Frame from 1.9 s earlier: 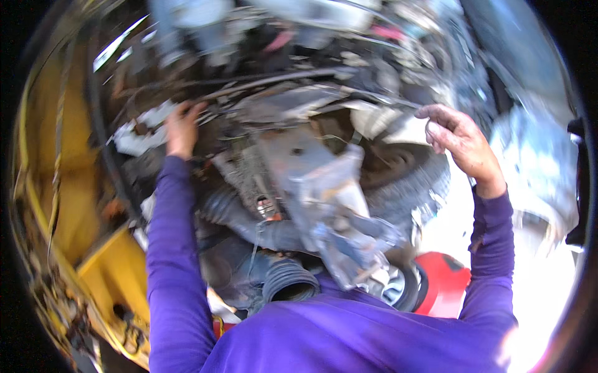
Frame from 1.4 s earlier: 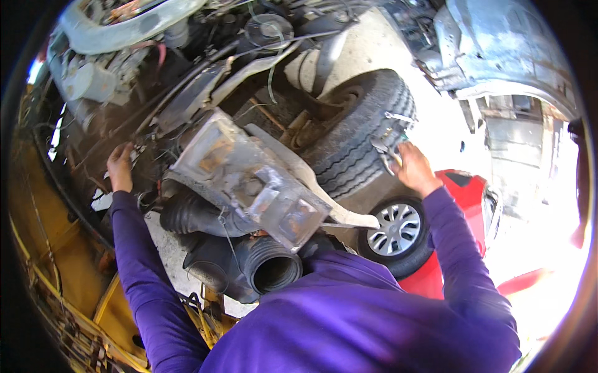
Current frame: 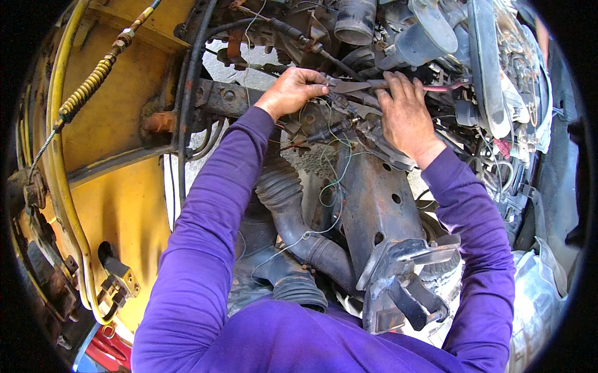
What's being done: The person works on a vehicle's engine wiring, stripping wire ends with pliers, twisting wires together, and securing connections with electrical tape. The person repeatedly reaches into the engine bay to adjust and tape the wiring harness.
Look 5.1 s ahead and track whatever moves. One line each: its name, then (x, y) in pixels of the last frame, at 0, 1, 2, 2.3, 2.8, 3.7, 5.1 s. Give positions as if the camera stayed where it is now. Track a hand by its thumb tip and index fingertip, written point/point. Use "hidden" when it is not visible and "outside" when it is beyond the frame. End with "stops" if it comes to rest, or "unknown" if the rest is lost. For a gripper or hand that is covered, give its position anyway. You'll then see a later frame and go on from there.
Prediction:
rusty long-nose pliers: (361, 90) (356, 94) (361, 93) (358, 91) (408, 110) (405, 293) hidden
left hand: (329, 91)/(326, 88) (327, 88)/(322, 83) (328, 95)/(325, 91) (326, 89)/(322, 84) (329, 84)/(312, 81) (280, 64)/(285, 62) (247, 215)/(244, 199)
right hand: (390, 110)/(383, 88) (376, 123)/(381, 116) (389, 110)/(382, 93) (382, 115)/(379, 101) (429, 148)/(427, 132) (391, 302)/(400, 300) (427, 284)/(442, 280)

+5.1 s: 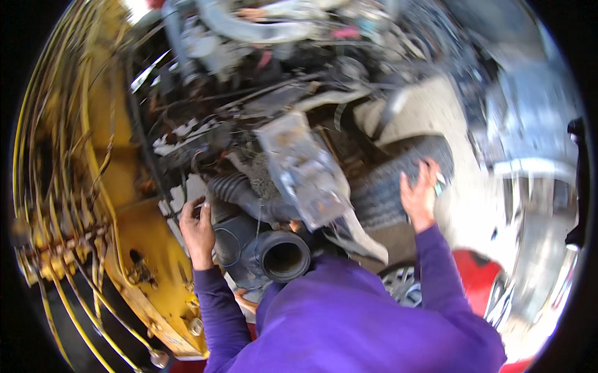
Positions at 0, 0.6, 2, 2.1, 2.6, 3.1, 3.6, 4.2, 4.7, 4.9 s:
roll of black electrical tape: hidden hidden (379, 189) (388, 193) (446, 218) (400, 279) (339, 276) (274, 275) (237, 204) (229, 114)
left hand: (204, 205)/(201, 199) (332, 259)/(333, 241) unknown
right hand: (403, 176)/(415, 163) (369, 286)/(373, 280) (373, 195)/(377, 191) (384, 198)/(388, 195) (450, 218)/(446, 215) (401, 273)/(394, 271) (336, 266)/(331, 268) (278, 302)/(274, 267) (245, 222)/(232, 206) (234, 128)/(236, 118)

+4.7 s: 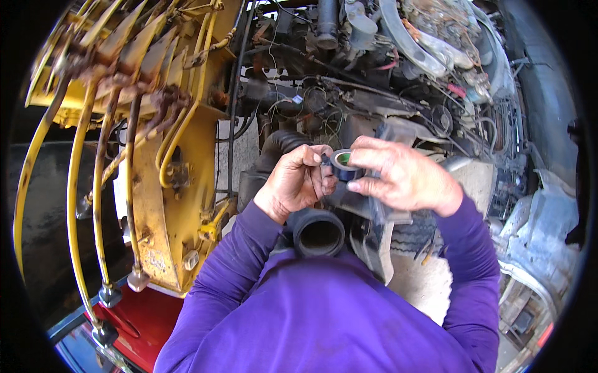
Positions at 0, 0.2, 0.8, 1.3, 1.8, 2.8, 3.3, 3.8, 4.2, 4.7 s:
roll of black electrical tape: (345, 165) (352, 89) (335, 77) (336, 75) (333, 81) (332, 75) stops
colored wire harness with relay socket: (296, 99) (297, 103) (300, 112) (297, 114) (306, 95) (295, 99) (297, 95) (300, 103) (300, 103) (310, 91)
left hand: (314, 157)/(324, 155) (310, 97)/(310, 92) (320, 87)/(319, 90) (322, 90)/(322, 94) (316, 77)/(312, 80) (312, 84)/(312, 81) (308, 78)/(305, 78) (307, 136)/(306, 112) (303, 139)/(300, 126) (319, 76)/(315, 72)
right hand: (355, 184)/(350, 164) (355, 103)/(357, 97) (334, 83)/(332, 75) (333, 79)/(333, 73) (331, 83)/(328, 76) (327, 80)/(326, 74) unknown

